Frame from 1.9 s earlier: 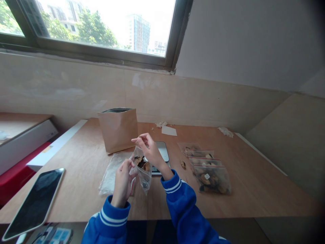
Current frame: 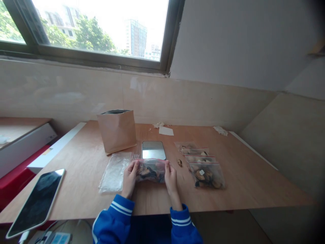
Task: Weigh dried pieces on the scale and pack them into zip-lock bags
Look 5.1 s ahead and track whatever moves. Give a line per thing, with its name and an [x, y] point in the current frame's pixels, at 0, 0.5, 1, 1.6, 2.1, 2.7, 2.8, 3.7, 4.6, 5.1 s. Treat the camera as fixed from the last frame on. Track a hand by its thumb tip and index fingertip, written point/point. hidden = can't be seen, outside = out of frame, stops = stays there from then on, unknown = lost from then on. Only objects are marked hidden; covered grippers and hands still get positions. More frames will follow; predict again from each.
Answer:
left hand: [140, 161]/[143, 161] [137, 162]/[139, 166] [136, 162]/[138, 162] [138, 163]/[138, 164] [139, 164]/[139, 163] [142, 165]/[143, 163] [142, 165]/[143, 164] [144, 167]/[144, 166] stops
right hand: [167, 160]/[158, 161] [164, 162]/[162, 166] [168, 163]/[163, 162] [169, 163]/[164, 165] [165, 163]/[163, 163] [164, 163]/[162, 163] [163, 164]/[161, 163] [159, 166]/[159, 166] [149, 166]/[147, 170] [149, 166]/[150, 170]

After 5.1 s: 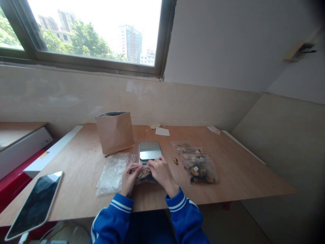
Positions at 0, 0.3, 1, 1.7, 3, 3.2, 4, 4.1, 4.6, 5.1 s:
left hand: [142, 167]/[142, 167] [143, 167]/[143, 167] [143, 167]/[142, 168] [145, 169]/[145, 168] [142, 168]/[142, 168] [142, 167]/[142, 167] [145, 169]/[146, 170] [146, 170]/[146, 170] [145, 171]/[145, 172] [133, 163]/[143, 172]
right hand: [147, 165]/[148, 168] [147, 165]/[147, 169] [152, 165]/[151, 168] [149, 165]/[147, 169] [155, 166]/[154, 168] [159, 165]/[155, 165] [155, 167]/[155, 167] [152, 169]/[153, 170] [152, 169]/[151, 172] [166, 165]/[154, 172]

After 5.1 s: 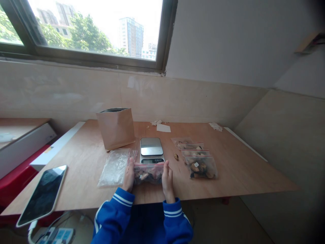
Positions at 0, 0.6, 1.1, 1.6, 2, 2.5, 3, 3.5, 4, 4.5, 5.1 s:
clear zip-lock bag of dried pieces: [149, 174] [173, 142] [172, 143] stops
brown paper pouch with red label: [116, 129] [116, 129] [116, 129] [116, 129] [116, 129] [119, 127] [123, 148] [126, 151] [125, 148] [129, 146] [131, 143]
small brown dried piece: [176, 157] [176, 157] [172, 153] [167, 150] [154, 145] stops
handful of dried pieces: hidden hidden hidden hidden hidden hidden hidden hidden hidden [128, 159] [138, 152]
left hand: [134, 158]/[143, 168] [135, 159]/[146, 167] [138, 159]/[145, 166] [140, 160]/[146, 171] [135, 159]/[141, 160] [112, 112]/[113, 113] [112, 157]/[112, 154] [120, 163]/[121, 157] [118, 159]/[119, 155] [122, 154]/[122, 150] [127, 149]/[128, 145]
right hand: [167, 161]/[155, 167] [188, 130]/[182, 141] [176, 143]/[173, 142] [166, 151]/[162, 148] [159, 148]/[156, 145] [168, 172]/[162, 173] [126, 173]/[120, 166] unknown

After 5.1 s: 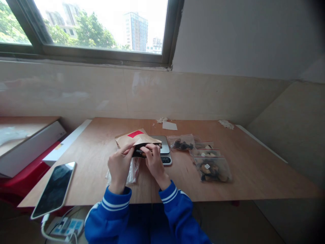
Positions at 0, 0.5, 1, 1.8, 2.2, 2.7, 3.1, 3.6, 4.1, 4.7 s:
brown paper pouch with red label: [137, 142] [137, 138] [137, 132] [136, 135] stops
handful of dried pieces: [144, 150] [152, 144] [167, 141] [158, 143] [158, 144] [158, 144] [158, 144] stops
left hand: [132, 147]/[133, 143] [136, 140]/[135, 137] [129, 131]/[128, 129] [127, 135]/[126, 133] [127, 135]/[126, 133] stops
right hand: [146, 152]/[138, 148] [154, 143]/[148, 139] [169, 140]/[169, 136] [164, 139]/[162, 138] [168, 137]/[167, 137] [170, 137]/[169, 138] [164, 141]/[162, 140] [161, 149]/[161, 140] [155, 146]/[153, 145] [157, 133]/[152, 132]

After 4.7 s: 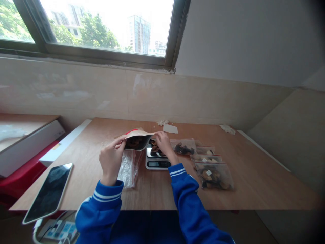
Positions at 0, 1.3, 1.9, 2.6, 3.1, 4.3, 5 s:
left hand: [125, 140]/[125, 138] [119, 142]/[119, 138] [121, 140]/[121, 136] [123, 140]/[122, 137] [125, 143]/[124, 140] [121, 145]/[120, 141] [123, 149]/[122, 144]
right hand: [158, 136]/[153, 135] [154, 143]/[150, 142] [154, 146]/[155, 145] [155, 142]/[154, 142] [142, 149]/[130, 150] [162, 154]/[157, 149] [146, 159]/[136, 153]

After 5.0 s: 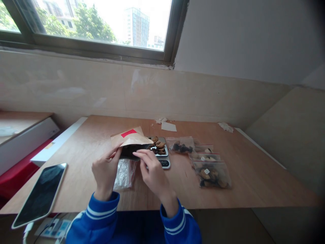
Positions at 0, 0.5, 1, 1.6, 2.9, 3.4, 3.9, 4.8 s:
brown paper pouch with red label: [132, 142] [128, 142] [129, 141] [131, 139] [131, 140] [130, 134] [123, 128] [120, 125]
dark dried slice: hidden hidden hidden [132, 151] hidden [173, 149] [165, 146] [164, 146]
left hand: [119, 148]/[118, 143] [115, 156]/[116, 149] [120, 151]/[120, 146] [123, 147]/[123, 140] [125, 149]/[126, 142] [120, 129]/[119, 125] [106, 114]/[105, 113] [129, 162]/[125, 165]

